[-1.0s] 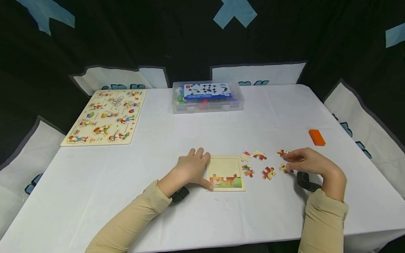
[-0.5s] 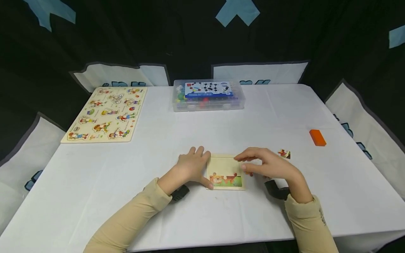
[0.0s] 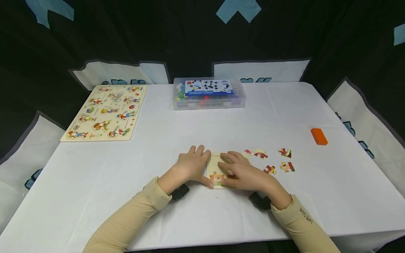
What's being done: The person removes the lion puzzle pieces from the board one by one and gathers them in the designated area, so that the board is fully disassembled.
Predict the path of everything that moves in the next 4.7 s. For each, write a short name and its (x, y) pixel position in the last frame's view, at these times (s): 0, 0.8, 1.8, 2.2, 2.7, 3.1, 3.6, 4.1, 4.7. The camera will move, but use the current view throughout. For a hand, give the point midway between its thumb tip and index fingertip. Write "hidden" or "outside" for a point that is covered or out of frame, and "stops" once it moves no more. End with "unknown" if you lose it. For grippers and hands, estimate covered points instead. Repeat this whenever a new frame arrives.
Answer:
orange and green corner puzzle piece: (216, 179) (216, 177) (223, 178) (246, 182) (255, 193) stops
right hand: (214, 173) (213, 177) (221, 175) (242, 178) (249, 184) (232, 174) (225, 181) stops

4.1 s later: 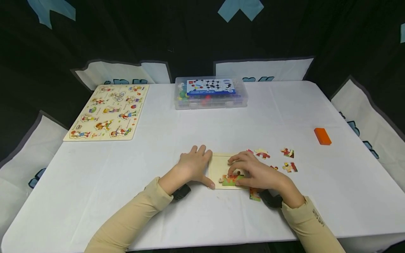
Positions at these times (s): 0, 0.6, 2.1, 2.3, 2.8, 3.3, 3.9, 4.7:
orange and green edge puzzle piece: (228, 181) (229, 181) (272, 193) stops
green and red corner puzzle piece: (240, 179) (240, 179) (240, 179) (240, 179) (240, 179) (238, 180) (240, 180) (262, 174)
right hand: (227, 180) (227, 178) (263, 184) (252, 175) (236, 178) (237, 179) (237, 175) (257, 167)

